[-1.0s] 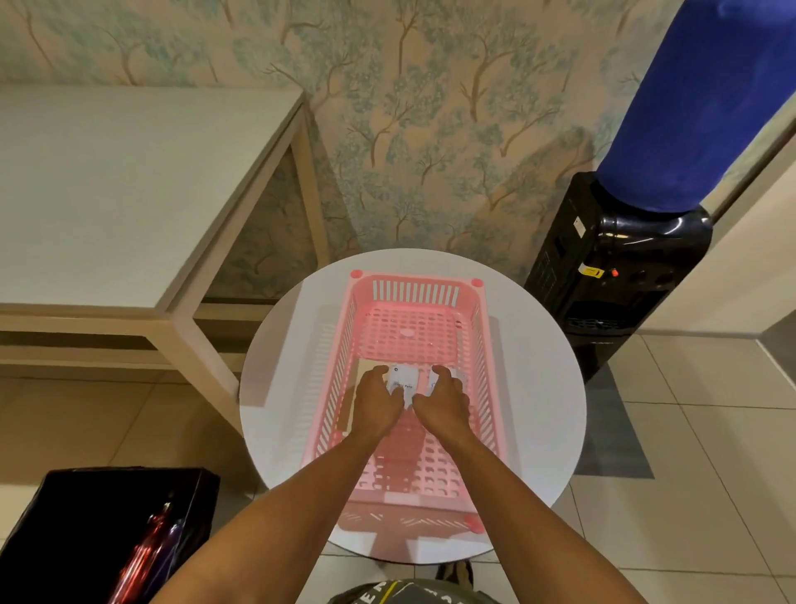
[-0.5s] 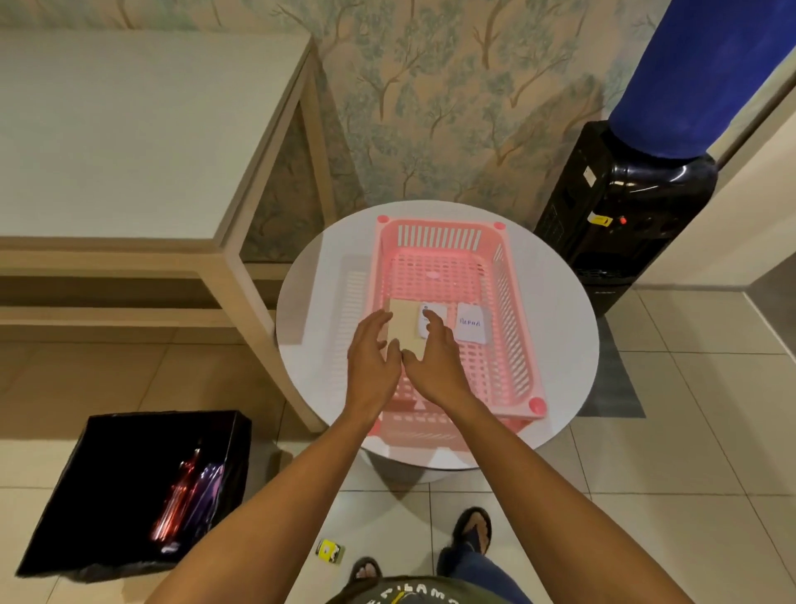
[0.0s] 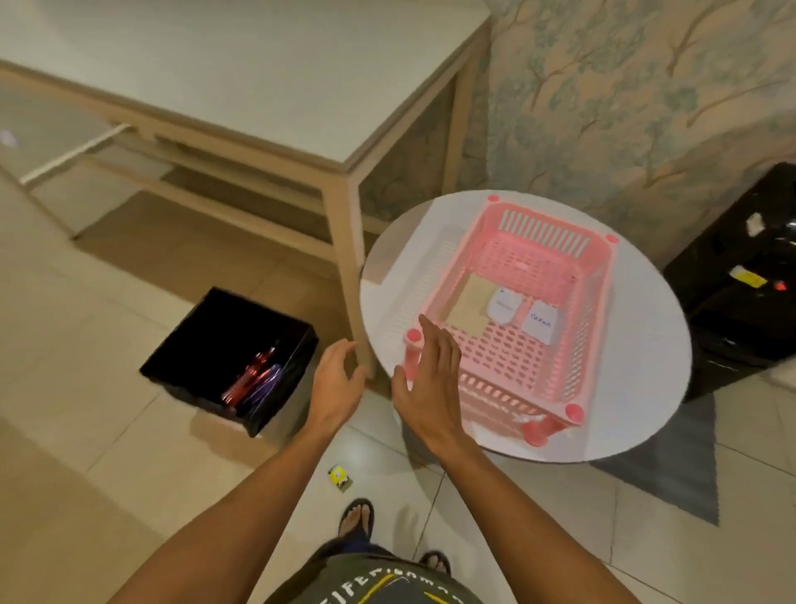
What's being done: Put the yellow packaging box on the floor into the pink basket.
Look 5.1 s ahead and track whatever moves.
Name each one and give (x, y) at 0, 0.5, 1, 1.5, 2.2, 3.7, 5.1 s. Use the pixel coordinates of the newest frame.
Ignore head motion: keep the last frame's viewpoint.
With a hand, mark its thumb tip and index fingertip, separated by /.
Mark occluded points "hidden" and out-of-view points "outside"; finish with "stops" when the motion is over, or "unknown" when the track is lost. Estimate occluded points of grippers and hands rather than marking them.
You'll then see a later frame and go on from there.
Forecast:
small yellow packaging box: (340, 477) (340, 477) (340, 477) (340, 477) (334, 473) (312, 459) (319, 346)
left hand: (361, 367)/(356, 344) (297, 523)/(273, 492) (264, 514)/(247, 489) (277, 501)/(261, 485) (305, 493)/(294, 481) (244, 466)/(230, 443) (256, 343)/(246, 302)
right hand: (399, 370)/(425, 321) (378, 525)/(378, 467) (327, 505)/(338, 467) (326, 504)/(329, 479) (331, 484)/(345, 464) (299, 469)/(319, 451) (306, 355)/(329, 332)

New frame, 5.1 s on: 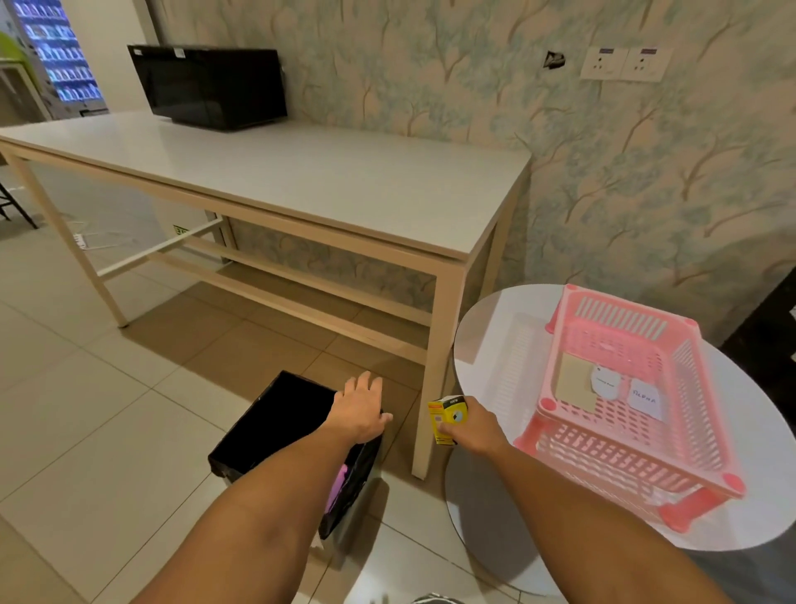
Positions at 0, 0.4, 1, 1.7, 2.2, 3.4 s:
small yellow packaging box: (448, 417) (460, 371) (542, 336) (689, 363) (676, 392) (630, 408)
left hand: (390, 412)/(376, 373) (411, 377)/(395, 339) (497, 328)/(484, 284) (601, 365)/(587, 320) (614, 394)/(591, 352) (613, 401)/(594, 364)
right hand: (439, 425)/(454, 404) (449, 375)/(467, 354) (532, 349)/(555, 327) (672, 355)/(706, 347) (655, 394)/(677, 392) (633, 417)/(646, 380)

